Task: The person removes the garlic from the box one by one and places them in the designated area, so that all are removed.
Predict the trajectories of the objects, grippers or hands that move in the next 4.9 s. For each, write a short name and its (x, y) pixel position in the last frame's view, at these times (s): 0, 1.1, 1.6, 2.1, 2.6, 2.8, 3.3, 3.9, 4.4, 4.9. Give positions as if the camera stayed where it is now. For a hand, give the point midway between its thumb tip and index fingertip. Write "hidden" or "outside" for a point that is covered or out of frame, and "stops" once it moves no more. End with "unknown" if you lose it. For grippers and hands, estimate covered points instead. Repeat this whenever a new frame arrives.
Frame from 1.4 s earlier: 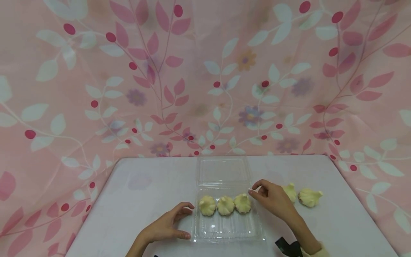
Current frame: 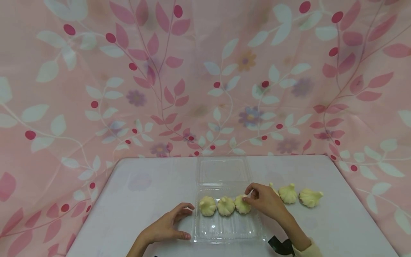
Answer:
pale yellow garlic bulb: (242, 205) (243, 203) (245, 200) (252, 196) (258, 194) (261, 194) (267, 197) (272, 204) (274, 210) (274, 213)
right hand: (244, 198) (246, 199) (249, 197) (254, 193) (261, 190) (263, 190) (270, 192) (275, 197) (275, 203) (276, 208)

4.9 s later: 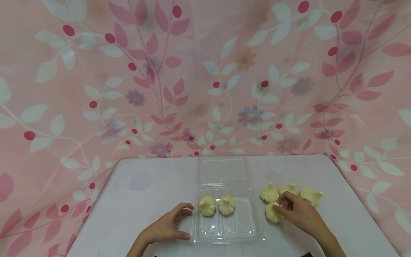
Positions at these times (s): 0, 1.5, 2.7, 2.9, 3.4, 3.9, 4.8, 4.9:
right hand: (276, 207) (275, 202) (257, 197) (254, 197) (247, 196) (240, 197) (232, 201) (231, 201)

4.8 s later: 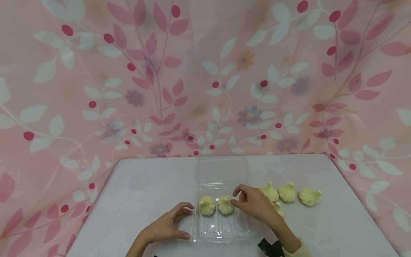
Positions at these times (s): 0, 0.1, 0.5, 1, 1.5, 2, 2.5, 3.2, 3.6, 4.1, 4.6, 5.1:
pale yellow garlic bulb: (225, 205) (225, 205) (225, 205) (225, 205) (225, 205) (225, 205) (225, 205) (229, 205) (232, 205) (238, 202) (245, 199) (252, 195)
right hand: (231, 201) (230, 201) (228, 202) (225, 202) (225, 202) (225, 202) (226, 201) (232, 200) (235, 199) (241, 197) (248, 195) (257, 191)

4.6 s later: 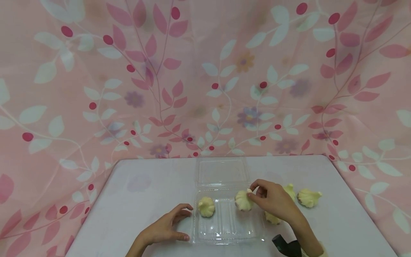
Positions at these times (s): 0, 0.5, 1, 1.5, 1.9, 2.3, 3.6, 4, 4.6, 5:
pale yellow garlic bulb: (244, 201) (251, 197) (260, 195) (272, 193) (279, 192) (287, 195) (294, 208) (294, 211) (294, 214) (293, 215)
right hand: (248, 196) (257, 193) (266, 189) (280, 187) (288, 187) (295, 189) (300, 202) (300, 205) (300, 208) (300, 209)

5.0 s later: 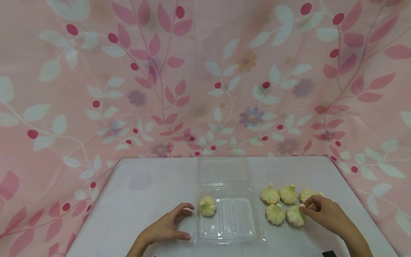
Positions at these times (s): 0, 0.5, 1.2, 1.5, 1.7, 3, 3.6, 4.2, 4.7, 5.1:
right hand: (302, 209) (302, 208) (299, 208) (299, 205) (297, 204) (263, 195) (246, 193) (229, 197) (218, 199) (210, 201)

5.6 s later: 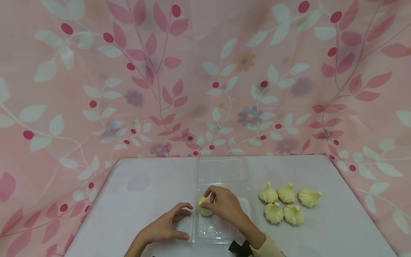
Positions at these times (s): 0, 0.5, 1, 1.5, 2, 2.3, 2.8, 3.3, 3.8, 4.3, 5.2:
pale yellow garlic bulb: (205, 206) (205, 206) (203, 207) (204, 207) (205, 211) (205, 210) (209, 208) (217, 201) (230, 196) (240, 195) (261, 189)
right hand: (202, 203) (200, 205) (200, 205) (200, 206) (203, 205) (204, 204) (208, 201) (218, 195) (231, 190) (242, 189) (265, 182)

